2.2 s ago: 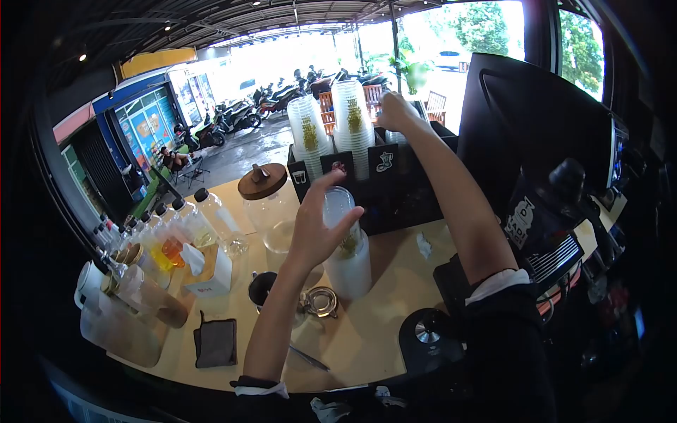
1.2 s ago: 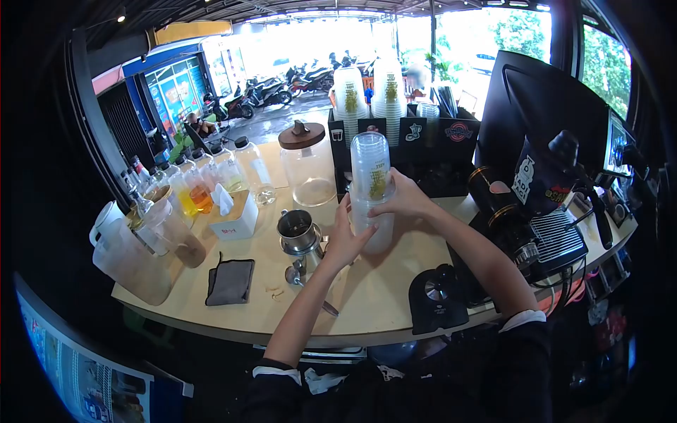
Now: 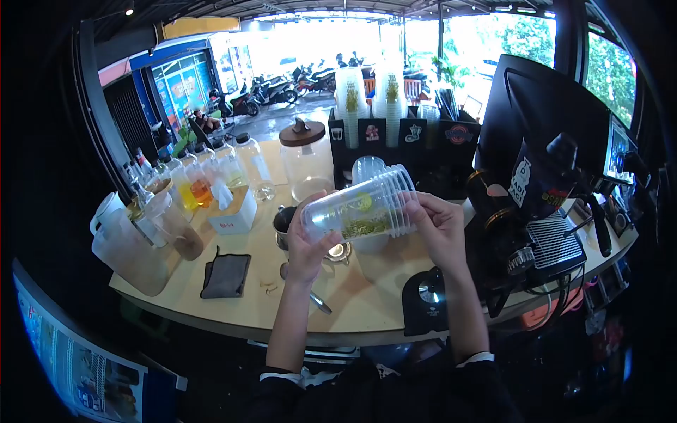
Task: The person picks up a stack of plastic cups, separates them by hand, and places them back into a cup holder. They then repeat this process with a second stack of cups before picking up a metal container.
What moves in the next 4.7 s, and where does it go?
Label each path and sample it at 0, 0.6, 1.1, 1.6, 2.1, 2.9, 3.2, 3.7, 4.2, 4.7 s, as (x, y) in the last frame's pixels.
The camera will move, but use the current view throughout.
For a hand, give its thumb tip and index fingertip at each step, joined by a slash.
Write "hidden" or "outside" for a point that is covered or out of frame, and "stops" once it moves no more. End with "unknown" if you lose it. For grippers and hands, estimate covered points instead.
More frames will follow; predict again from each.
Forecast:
stack of clear plastic cups with yellow print: (360, 209) (363, 226) (377, 229) (375, 224) (381, 225) (387, 224) (387, 225) (383, 225) stops
left hand: (338, 231)/(322, 191) (342, 254)/(323, 212) (349, 252)/(337, 213) (345, 239)/(336, 211) (352, 240)/(341, 210) (354, 239)/(347, 212) (360, 245)/(348, 211) (352, 248)/(341, 213) stops
right hand: (406, 203)/(396, 190) (419, 210)/(407, 208) (428, 211)/(418, 208) (434, 207)/(411, 203) (422, 221)/(417, 203) (429, 222)/(419, 206) (418, 222)/(419, 206) (428, 211)/(419, 201) (428, 206)/(412, 197) (421, 208)/(411, 198)

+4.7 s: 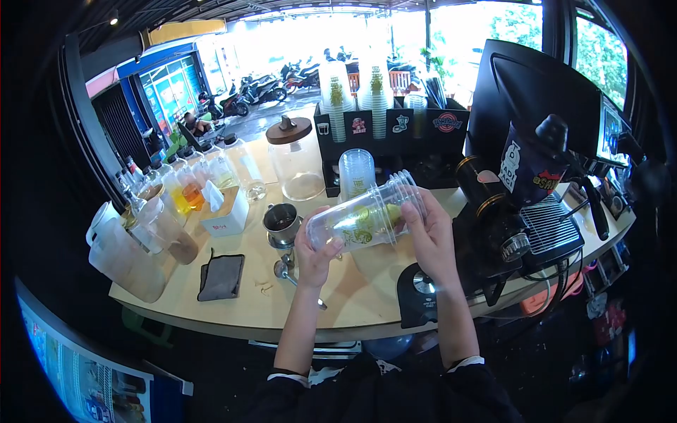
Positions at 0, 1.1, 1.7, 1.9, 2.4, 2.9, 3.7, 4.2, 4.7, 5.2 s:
stack of clear plastic cups with yellow print: (365, 215) (365, 213) (366, 208) (365, 209) (366, 210) (366, 206) (359, 190) (341, 127) (391, 57) (414, 73)
left hand: (338, 239)/(327, 207) (337, 227)/(336, 210) (338, 225)/(331, 201) (348, 231)/(331, 197) unknown
right hand: (408, 198)/(397, 188) (405, 198)/(395, 184) (402, 197)/(394, 183) (401, 192)/(391, 184) (399, 192)/(390, 188) (400, 195)/(394, 181) (386, 209)/(390, 185) (388, 170)/(417, 123) (383, 63)/(395, 20) (402, 69)/(412, 41)

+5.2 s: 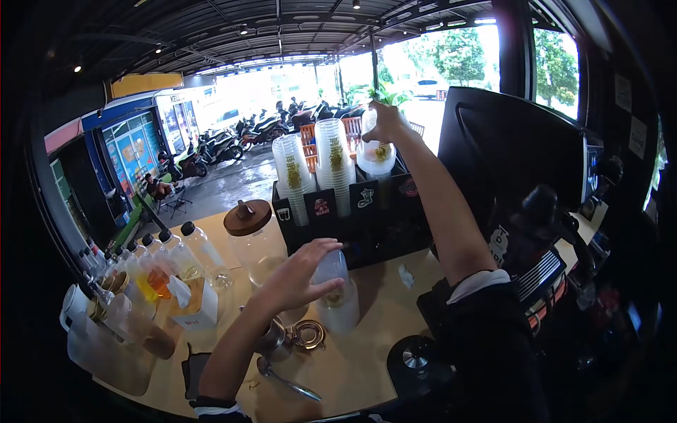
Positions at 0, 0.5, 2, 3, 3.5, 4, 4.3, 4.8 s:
stack of clear plastic cups with yellow print: (377, 141) (378, 158) (379, 176) stops
stack of clear plastic cups with yellow print: (332, 280) (332, 280) (332, 274) (314, 258) (320, 314) (335, 320) stops
left hand: (341, 279)/(339, 242) (340, 277)/(340, 241) (347, 322)/(302, 288) (310, 301)/(265, 264) (289, 324)/(288, 300) (314, 339)/(302, 311) (307, 333)/(308, 313) (308, 338)/(300, 313)
right hand: (362, 137)/(370, 102) (370, 161)/(367, 131) (332, 318)/(349, 251) (342, 305)/(341, 241) (370, 315)/(358, 296) (392, 299)/(375, 299) (382, 309)/(373, 299) (387, 295)/(375, 287)

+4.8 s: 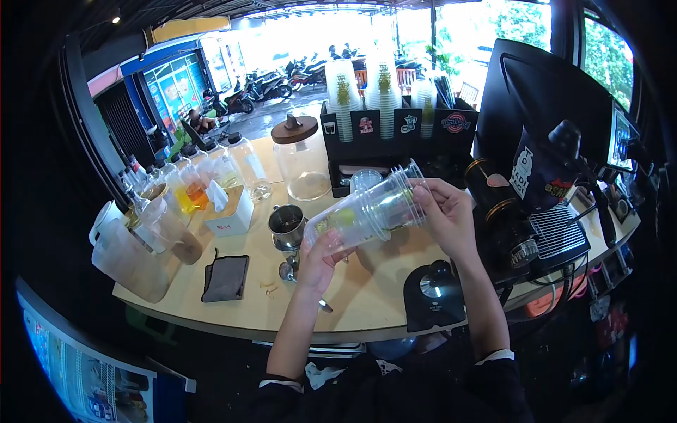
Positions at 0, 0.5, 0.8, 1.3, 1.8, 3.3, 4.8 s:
left hand: (334, 230)/(331, 210) (343, 234)/(339, 216) (341, 234)/(337, 215) (337, 235)/(339, 220) (357, 249)/(336, 220) (332, 236)/(356, 234) (357, 247)/(327, 216)
right hand: (416, 187)/(406, 183) (404, 196)/(394, 191) (412, 188)/(403, 188) (410, 193)/(409, 185) (402, 188)/(412, 180) (401, 182)/(386, 173) (392, 192)/(383, 178)

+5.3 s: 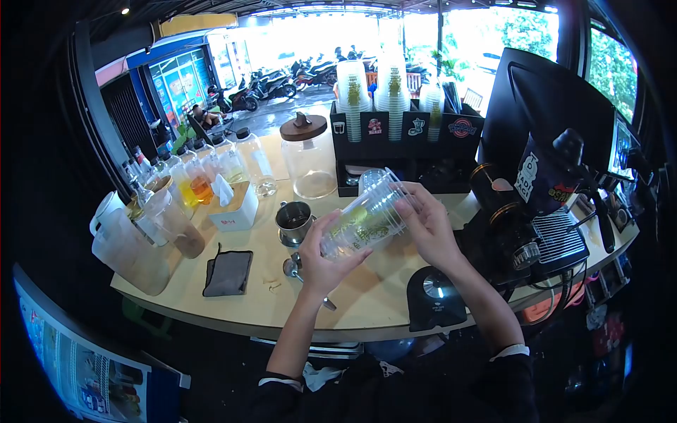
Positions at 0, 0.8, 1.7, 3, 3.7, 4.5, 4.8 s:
stack of clear plastic cups with yellow print: (365, 219) (367, 214) (374, 211) (372, 154) (428, 88) (432, 82) (433, 85)
left hand: (366, 248)/(336, 211) (358, 246)/(336, 215) (374, 239)/(343, 202) (396, 176)/(367, 144) (409, 155)/(377, 111) (395, 188)/(388, 160) (396, 189)/(389, 161)
right hand: (398, 200)/(392, 185) (411, 191)/(398, 173) (401, 192)/(398, 185) (415, 190)/(425, 162) (418, 90)/(449, 52) (424, 78)/(434, 53) (428, 79)/(436, 56)

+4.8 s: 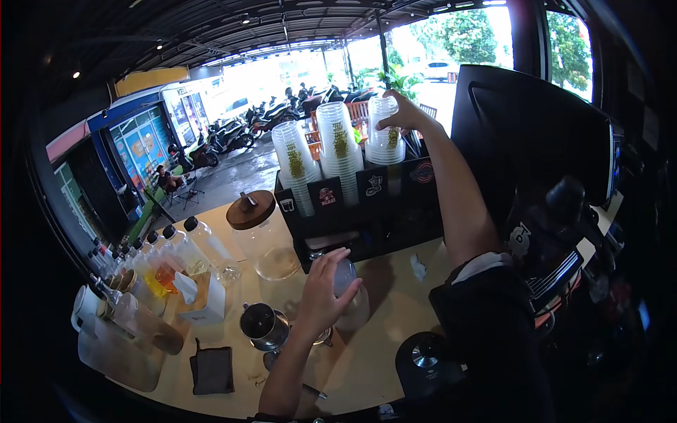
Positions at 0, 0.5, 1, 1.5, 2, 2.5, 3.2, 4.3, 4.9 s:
stack of clear plastic cups with yellow print: (349, 293) (349, 293) (349, 293) (349, 293) (343, 287) (342, 289) (343, 283) (347, 285) (345, 279)
left hand: (360, 279)/(346, 249) (359, 279)/(348, 249) (359, 281)/(344, 249) (344, 319)/(308, 282) (358, 330)/(319, 292) (359, 332)/(319, 294) (358, 332)/(318, 296) (362, 329)/(328, 290) (361, 322)/(326, 291)
right hand: (377, 125)/(383, 93) (378, 143)/(383, 110) (374, 145)/(395, 109) (341, 291)/(353, 208) (347, 329)/(351, 260) (345, 330)/(350, 282) (344, 323)/(350, 278) (356, 323)/(355, 278) (354, 325)/(356, 279)

